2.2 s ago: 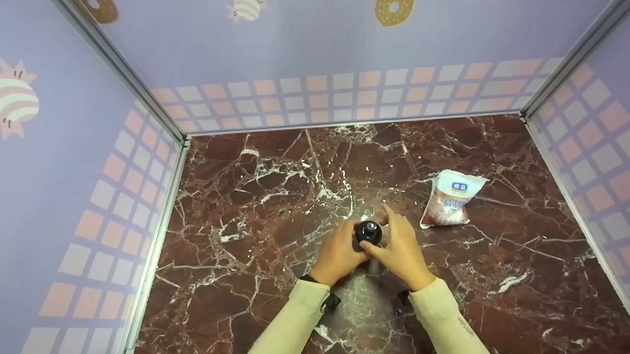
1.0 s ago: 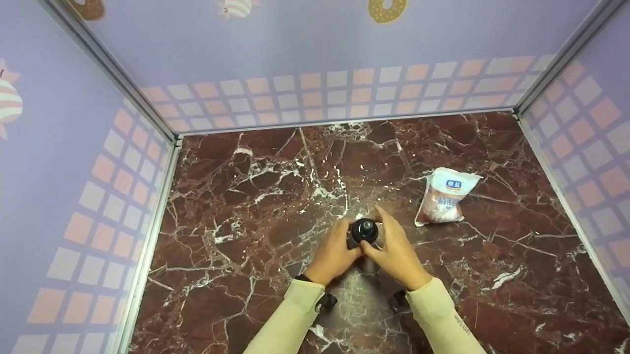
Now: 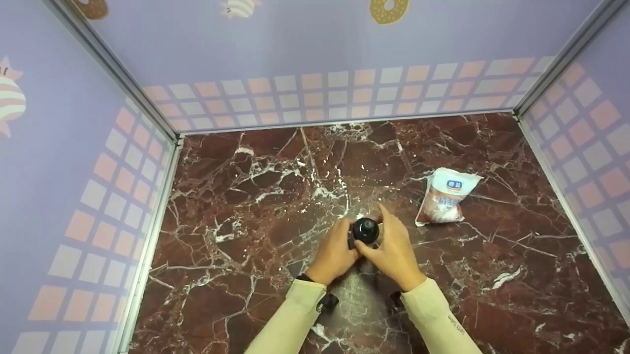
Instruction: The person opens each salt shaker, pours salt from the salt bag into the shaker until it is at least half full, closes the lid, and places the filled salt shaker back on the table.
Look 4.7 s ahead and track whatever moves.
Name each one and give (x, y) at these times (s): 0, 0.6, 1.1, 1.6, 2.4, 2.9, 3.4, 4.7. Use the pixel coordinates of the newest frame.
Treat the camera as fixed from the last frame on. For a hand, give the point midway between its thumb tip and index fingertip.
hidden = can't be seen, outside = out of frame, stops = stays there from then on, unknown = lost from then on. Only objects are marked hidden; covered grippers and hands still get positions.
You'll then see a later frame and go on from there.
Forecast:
black shaker lid: (366, 229) (366, 228) (367, 228) (368, 228) (412, 235) (448, 242) (445, 247) (445, 251)
right hand: (365, 219) (365, 219) (364, 217) (367, 217) (407, 229) (445, 234) (440, 239) (440, 244)

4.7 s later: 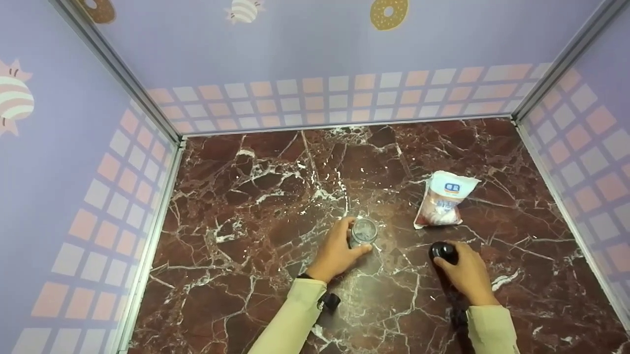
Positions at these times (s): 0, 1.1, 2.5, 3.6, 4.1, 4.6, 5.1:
glass salt shaker jar: (362, 233) (364, 231) (365, 227) (363, 227) (365, 225) (376, 224) (376, 224)
white salt bag with blue logo: (444, 199) (444, 199) (441, 201) (442, 193) (427, 217) (412, 229) (405, 238)
left hand: (361, 229) (362, 228) (362, 228) (362, 226) (362, 222) (369, 216) (395, 219)
right hand: (438, 246) (441, 243) (445, 180) (455, 174) (440, 198) (419, 210) (408, 218)

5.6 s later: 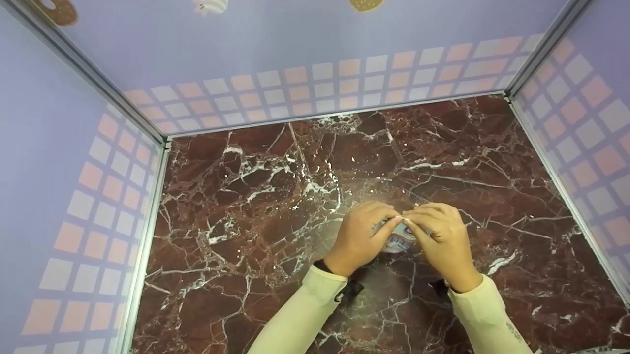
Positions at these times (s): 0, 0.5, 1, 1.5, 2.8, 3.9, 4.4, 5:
white salt bag with blue logo: (399, 236) (414, 235) (411, 242) (406, 241) (403, 232) (395, 232) stops
left hand: (398, 215) (408, 213) (404, 210) (394, 205) (354, 217) stops
right hand: (402, 213) (415, 219) (393, 234) (391, 240) (400, 235) (395, 230) stops

